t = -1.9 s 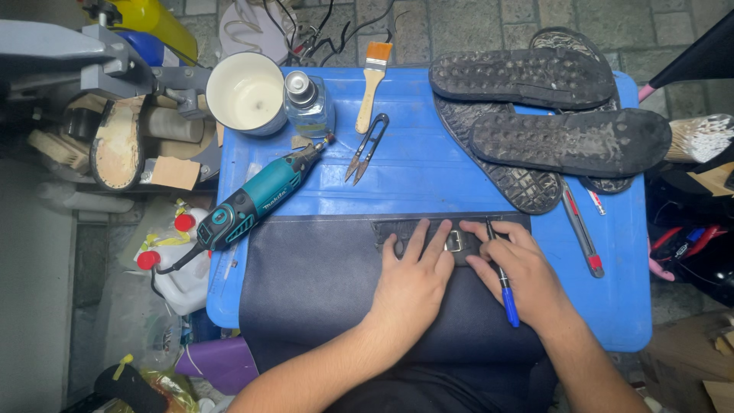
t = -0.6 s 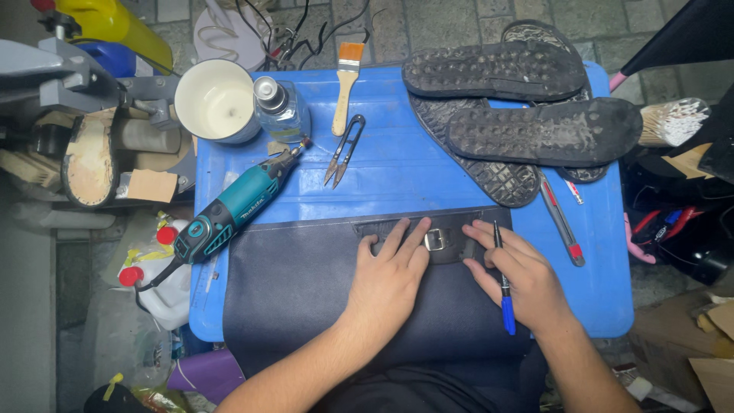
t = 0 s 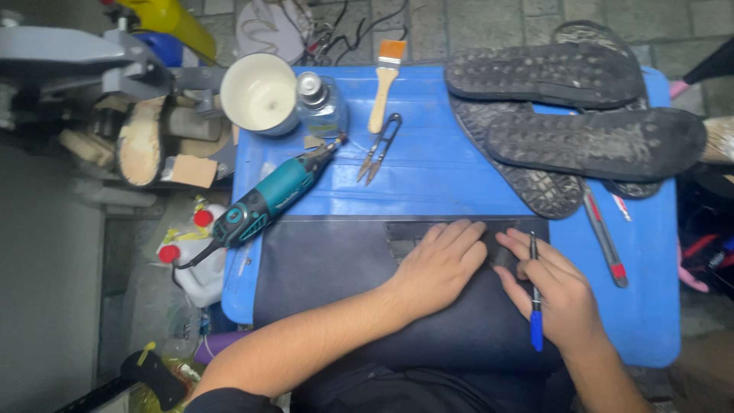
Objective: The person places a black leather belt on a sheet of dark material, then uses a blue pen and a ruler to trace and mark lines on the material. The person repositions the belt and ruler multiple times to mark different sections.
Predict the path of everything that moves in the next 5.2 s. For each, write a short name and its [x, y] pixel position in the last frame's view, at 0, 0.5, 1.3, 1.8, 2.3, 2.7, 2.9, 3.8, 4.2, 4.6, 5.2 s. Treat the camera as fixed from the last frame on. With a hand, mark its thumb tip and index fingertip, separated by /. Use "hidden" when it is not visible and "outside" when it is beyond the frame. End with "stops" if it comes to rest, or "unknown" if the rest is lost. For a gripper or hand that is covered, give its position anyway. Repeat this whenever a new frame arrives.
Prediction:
blue and black marker pen: [536, 293] [535, 291] [535, 291] [534, 286] [537, 287] [534, 289] [532, 288] [565, 299] stops
left hand: [473, 268]/[477, 250] [474, 263]/[475, 247] [436, 267]/[450, 259] [444, 263]/[446, 261] [443, 269]/[450, 265] [446, 271]/[452, 260] [446, 271]/[452, 260] [434, 270]/[442, 257] stops
right hand: [498, 271]/[524, 279] [498, 270]/[522, 275] [495, 267]/[523, 278] [492, 264]/[520, 272] [495, 266]/[522, 274] [492, 266]/[520, 274] [491, 267]/[518, 275] [517, 283]/[520, 272] stops

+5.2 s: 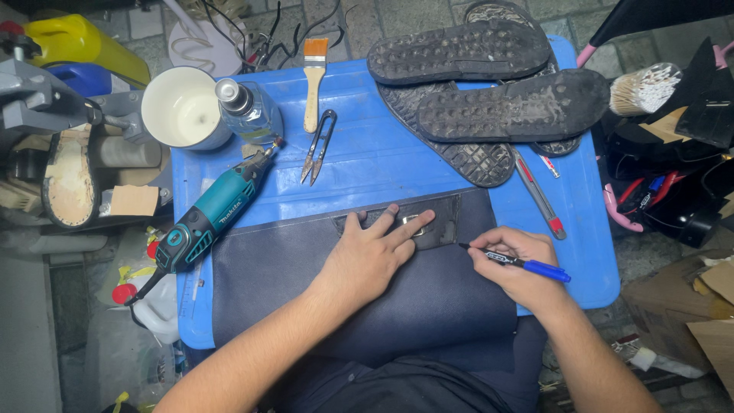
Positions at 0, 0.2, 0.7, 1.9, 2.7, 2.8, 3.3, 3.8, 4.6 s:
blue and black marker pen: [517, 262] [519, 263] [465, 291] [411, 253] [405, 255] [405, 254] [420, 240] [413, 240] [418, 227]
left hand: [398, 256]/[401, 245] [400, 255]/[402, 245] [401, 247]/[395, 237] [361, 240]/[357, 232] [362, 246]/[336, 243] [361, 246]/[355, 231] [360, 244]/[339, 237] [353, 235]/[357, 226] [354, 240]/[351, 221]
right hand: [472, 254]/[473, 246] [473, 255]/[476, 247] [417, 287]/[418, 276] [375, 261]/[372, 245] [369, 261]/[367, 248] [370, 261]/[368, 248] [389, 241]/[379, 231] [382, 238]/[378, 229] [401, 226]/[396, 219]

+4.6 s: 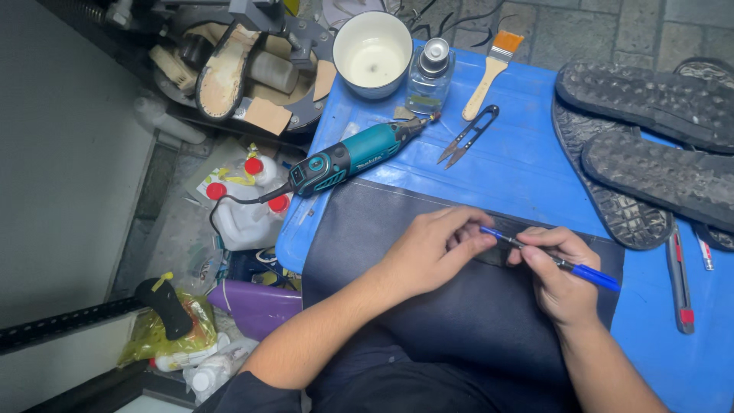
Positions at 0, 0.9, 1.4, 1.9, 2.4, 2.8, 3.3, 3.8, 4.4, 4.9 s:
black leather belt piece with buckle: [516, 237] [510, 237] [510, 168] [494, 183] [489, 181] [515, 190] stops
blue and black marker pen: [553, 259] [556, 257] [561, 178] [544, 180] [541, 190] [586, 219] [620, 318] [612, 327] [616, 333] [619, 331]
clear plastic ruler: [310, 206] [310, 206] [310, 206] [286, 215] [318, 263] [499, 251] [518, 287] [513, 284] [518, 288] [521, 289]
left hand: [486, 245]/[487, 225] [342, 211]/[328, 207] [278, 236]/[272, 225] [269, 237]/[268, 234] [225, 295]/[229, 290] [434, 235]/[433, 225] [466, 278]/[462, 246] [507, 346]/[505, 288] stops
right hand: [524, 249]/[523, 241] [523, 265]/[533, 242] [522, 185]/[537, 172] [516, 185]/[528, 171] [513, 196]/[522, 184] [561, 215]/[557, 209] [579, 310]/[595, 302] [580, 314]/[587, 303] [574, 320]/[584, 311] [576, 315]/[592, 310]

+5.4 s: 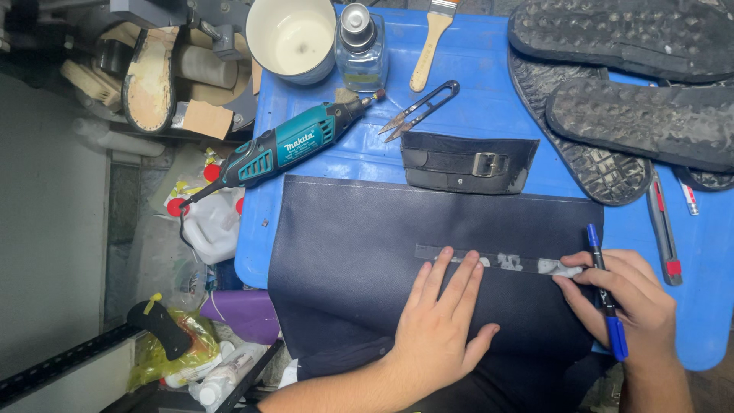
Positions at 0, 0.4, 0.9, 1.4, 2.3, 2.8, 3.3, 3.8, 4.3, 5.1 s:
black leather belt piece with buckle: [469, 164] [469, 164] [469, 164] [469, 164] [469, 164] [469, 164] [466, 240] [425, 158] [395, 153] [395, 152]
blue and black marker pen: [604, 293] [607, 292] [606, 288] [603, 289] [608, 293] [608, 292] [565, 296] [532, 127] [483, 129] [614, 299]
clear plastic ruler: [498, 260] [498, 260] [494, 257] [490, 259] [495, 261] [547, 268] [521, 265] [494, 263] stops
left hand: [495, 332]/[476, 268] [494, 331]/[475, 267] [492, 329]/[480, 264] [504, 331]/[488, 267] [511, 341]/[489, 268] [513, 340]/[486, 270] [514, 341]/[490, 267] [512, 341]/[491, 267] [512, 341]/[495, 264] [511, 339]/[498, 268]
right hand: [558, 280]/[576, 274] [560, 279]/[580, 272] [559, 276]/[583, 270] [555, 279]/[576, 272] [559, 279]/[582, 271] [562, 281]/[584, 272] [524, 282]/[551, 278] [481, 135]/[511, 114] [444, 152]/[471, 125] [562, 289]/[590, 279]

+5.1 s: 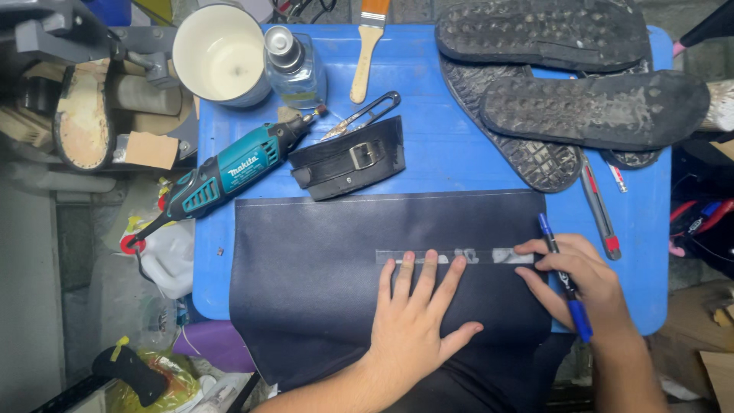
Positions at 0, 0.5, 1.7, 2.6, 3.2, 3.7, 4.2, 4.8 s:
blue and black marker pen: [564, 278] [562, 275] [562, 281] [500, 248] [519, 243] [534, 238] [566, 286] [564, 286]
left hand: [479, 328]/[459, 261] [480, 327]/[458, 260] [480, 330]/[459, 257] [432, 268]/[430, 256] [418, 273]/[426, 259] [445, 296]/[433, 283] [440, 301]/[426, 279] [436, 322]/[439, 301]
right hand: [519, 274]/[541, 262] [520, 267]/[537, 261] [545, 276]/[525, 254] [471, 250]/[467, 251] [492, 245]/[485, 253] [534, 224]/[513, 226] [522, 264]/[523, 254] [518, 267]/[524, 253]

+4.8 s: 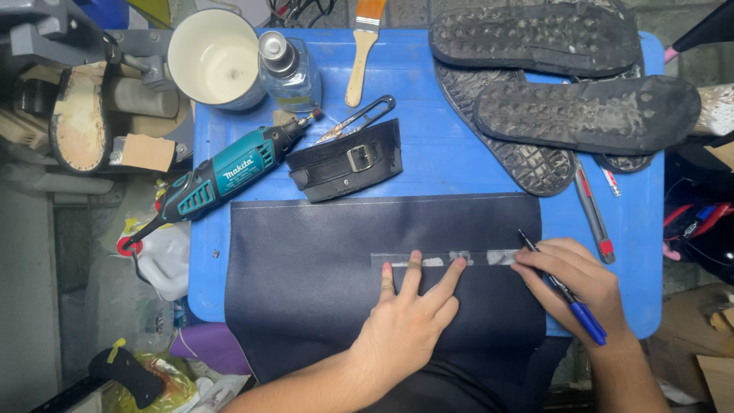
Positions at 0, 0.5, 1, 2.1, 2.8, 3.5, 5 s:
blue and black marker pen: [561, 288] [529, 274] [426, 251] [461, 247] [514, 250] [559, 254] [590, 272]
clear plastic ruler: [450, 259] [447, 256] [450, 259] [431, 261] [447, 260] stops
left hand: [434, 324]/[437, 303] [441, 320]/[442, 293] [442, 322]/[448, 289] [446, 322]/[441, 298] stops
right hand: [515, 269]/[522, 256] [492, 267]/[471, 248] [400, 260]/[396, 244] [438, 259]/[433, 245] [484, 261]/[482, 247] [526, 260]/[522, 244] [544, 255]/[540, 238]

